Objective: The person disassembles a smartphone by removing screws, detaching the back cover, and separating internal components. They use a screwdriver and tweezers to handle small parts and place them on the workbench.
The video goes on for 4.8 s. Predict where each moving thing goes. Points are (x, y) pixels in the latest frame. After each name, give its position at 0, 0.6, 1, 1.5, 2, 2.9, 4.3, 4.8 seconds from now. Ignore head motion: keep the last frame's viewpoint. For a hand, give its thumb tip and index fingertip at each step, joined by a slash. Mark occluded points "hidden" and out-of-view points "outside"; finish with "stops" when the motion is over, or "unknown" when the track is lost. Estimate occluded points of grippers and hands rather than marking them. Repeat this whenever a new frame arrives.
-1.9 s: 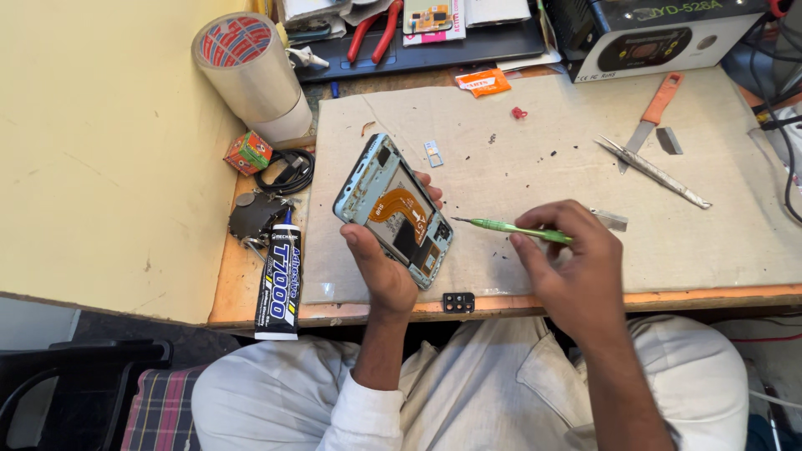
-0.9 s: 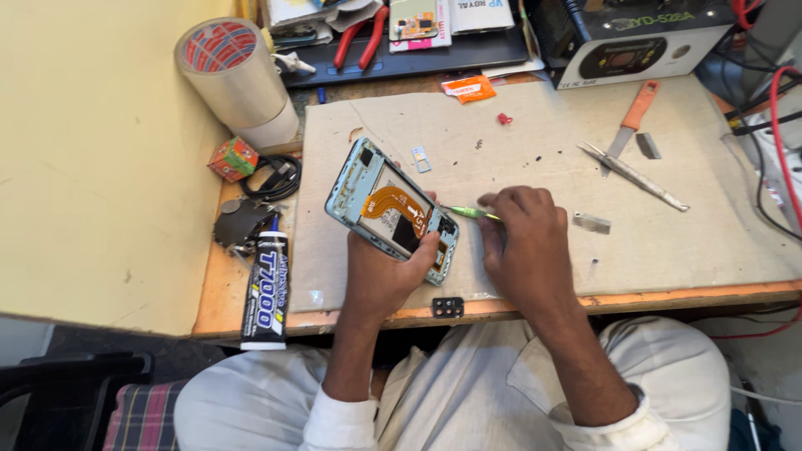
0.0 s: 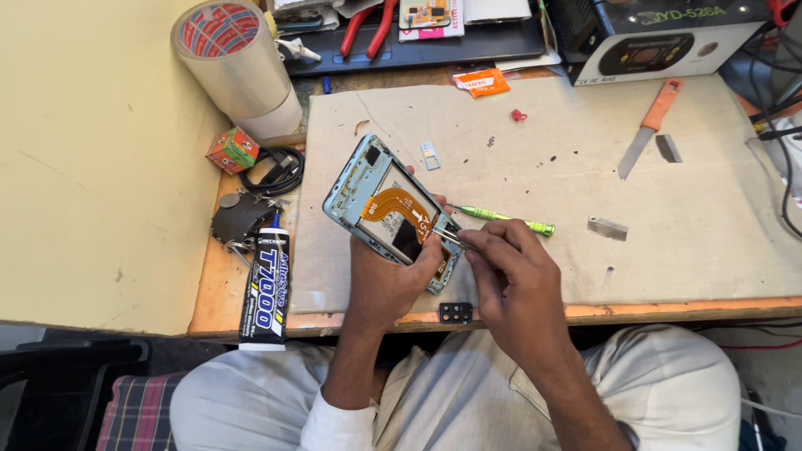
smartphone body with orange flex cable: (393, 215) (380, 214) stops
light blue phone midframe: (393, 213) (380, 213) stops
metal tweezers: (456, 238) (449, 237) (446, 237) (446, 237) (442, 236) stops
left hand: (434, 241)/(411, 176) (425, 237)/(400, 170) stops
right hand: (469, 257)/(462, 237) (471, 252)/(454, 230) (474, 253)/(456, 230) (475, 255)/(456, 230) (470, 255)/(454, 231) (475, 247)/(449, 223) (474, 255)/(451, 227) (475, 259)/(452, 229)

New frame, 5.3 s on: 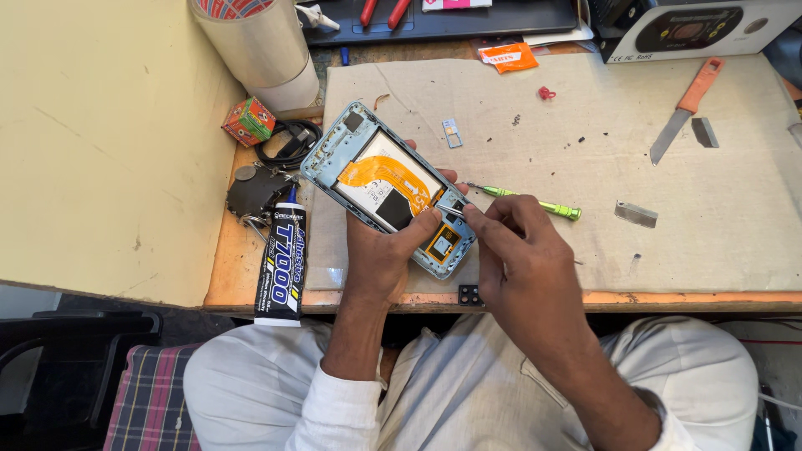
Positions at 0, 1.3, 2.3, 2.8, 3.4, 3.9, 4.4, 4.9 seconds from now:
metal tweezers: (457, 212) (614, 132) (655, 132) stops
left hand: (437, 214)/(409, 145) (437, 204)/(403, 146) (442, 205)/(410, 148) (443, 206)/(416, 151) (446, 206)/(416, 151) (445, 205)/(417, 150) (393, 182)/(403, 142) (339, 165)/(395, 142)
right hand: (486, 241)/(465, 209) (618, 133)/(604, 105) (545, 139)/(538, 127) (530, 125)/(525, 109) (521, 101)/(522, 74) (571, 75)/(566, 64) (421, 284)/(446, 182) (428, 282)/(432, 206)

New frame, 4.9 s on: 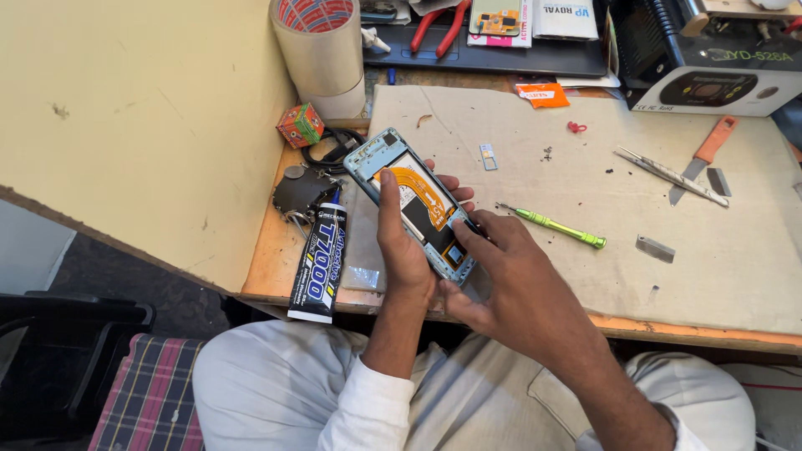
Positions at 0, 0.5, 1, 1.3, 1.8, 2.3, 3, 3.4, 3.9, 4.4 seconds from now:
smartphone body with orange flex cable: (412, 208) (423, 200) (422, 196) (428, 200) (452, 207) (456, 211) (458, 216) (466, 212) (444, 216) (436, 225)
light blue phone midframe: (412, 207) (424, 197) (423, 195) (432, 197) (462, 193) (471, 189) (477, 185) (484, 187) (452, 207) (447, 212)
thin metal pry blade: (655, 249) (655, 249) (652, 245) (651, 242) (533, 234) (547, 237) (542, 234) (565, 258) (540, 268) hidden
left hand: (378, 177)/(429, 162) (383, 170)/(436, 165) (372, 172)/(418, 137) (387, 162)/(424, 152) (430, 179)/(419, 155) (458, 190)/(428, 168) (479, 205)/(446, 184) (477, 199)/(389, 154) (454, 188)/(374, 147) (434, 191)/(389, 143)
right hand: (451, 296)/(461, 224) (470, 274)/(465, 241) (560, 228)/(563, 198) (649, 254)/(650, 237) (545, 253)/(550, 235) (535, 236)/(539, 220) (539, 255)/(544, 237) (558, 263)/(556, 245) (528, 274)/(528, 258) (542, 258)/(552, 223)

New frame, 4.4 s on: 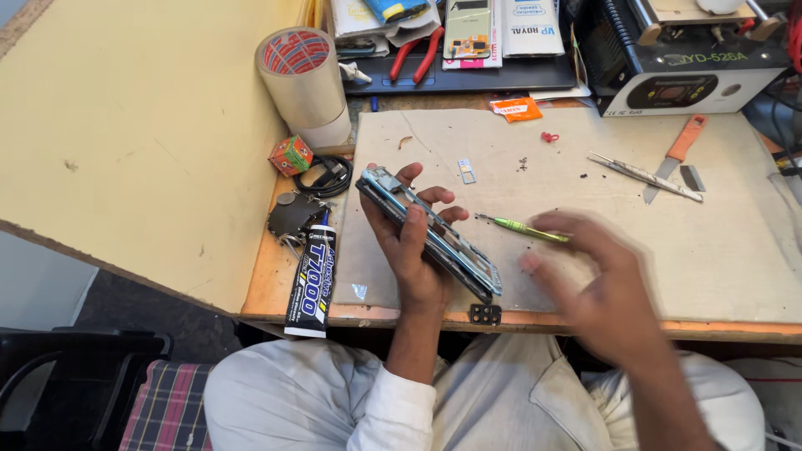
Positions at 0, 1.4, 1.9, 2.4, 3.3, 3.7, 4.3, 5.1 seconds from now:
smartphone body with orange flex cable: (424, 239) (409, 239) (407, 240) (400, 234) (403, 230) (399, 233) (405, 242) (487, 215)
light blue phone midframe: (432, 227) (418, 220) (435, 198) (412, 208) (478, 161) (610, 103) (467, 41) (466, 46)
left hand: (417, 208)/(375, 166) (383, 225)/(386, 154) (392, 226)/(352, 162) (367, 212)/(371, 157) (369, 201)/(345, 150) (348, 215)/(361, 154) (350, 221)/(373, 151) (390, 224)/(411, 170)
right hand: (526, 264)/(534, 230) (451, 284)/(475, 246) (488, 256)/(501, 245) (455, 284)/(484, 265) (547, 222)/(515, 225) (655, 142)/(656, 147) (458, 62)/(486, 47) (559, 204)/(544, 168)

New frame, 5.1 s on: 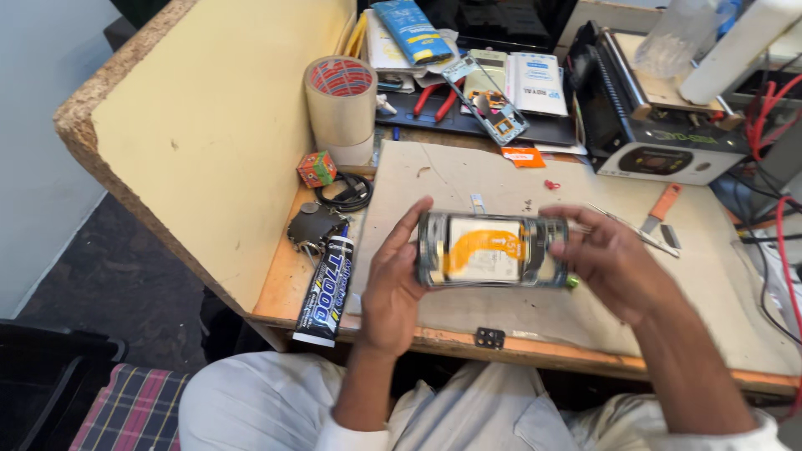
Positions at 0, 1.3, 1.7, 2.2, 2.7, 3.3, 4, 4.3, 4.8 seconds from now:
smartphone body with orange flex cable: (491, 251) (475, 231) (485, 273) (488, 270) (453, 269) (444, 268) (453, 272) (454, 271) (468, 266)
left hand: (409, 247)/(429, 200) (455, 227)/(491, 209) (475, 270)/(472, 222) (486, 281)/(473, 215) (435, 266)/(449, 219) (422, 264)/(439, 221) (439, 262)/(452, 243) (434, 258)/(453, 248) (424, 256)/(457, 236)
right hand: (554, 248)/(542, 215) (498, 277)/(513, 245) (490, 351)/(499, 298) (500, 350)/(504, 294) (453, 341)/(475, 282) (446, 343)/(475, 287) (461, 344)/(485, 289) (458, 342)/(485, 286) (480, 334)/(495, 282)

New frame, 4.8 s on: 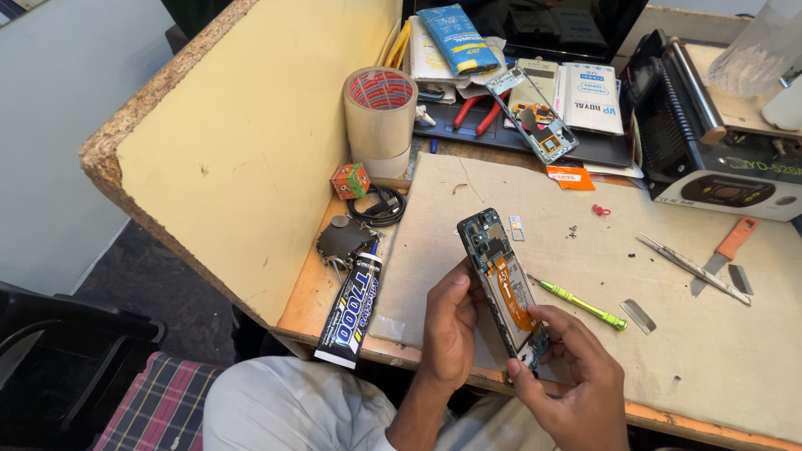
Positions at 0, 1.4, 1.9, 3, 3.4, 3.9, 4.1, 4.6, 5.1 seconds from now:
smartphone body with orange flex cable: (504, 291) (478, 298) (490, 300) (486, 295) (482, 296) (485, 292) (488, 288) stops
light blue phone midframe: (531, 114) (531, 114) (529, 108) (633, 130) (654, 167) (637, 198) (636, 214) (606, 241) (596, 247)
left hand: (457, 277)/(495, 258) (446, 269)/(457, 250) (458, 269)/(467, 250) (453, 266)/(462, 247) (450, 265)/(460, 245) (444, 267)/(456, 247) (429, 268)/(461, 250) (430, 268)/(462, 247) (452, 273)/(469, 247)
right hand: (512, 364)/(533, 309) (505, 335)/(541, 279) (516, 151)/(553, 91) (764, 177)/(606, 186) (801, 217)/(614, 227) (763, 251)/(610, 242) (741, 261)/(622, 241) (693, 279)/(586, 272) (683, 289)/(572, 281)

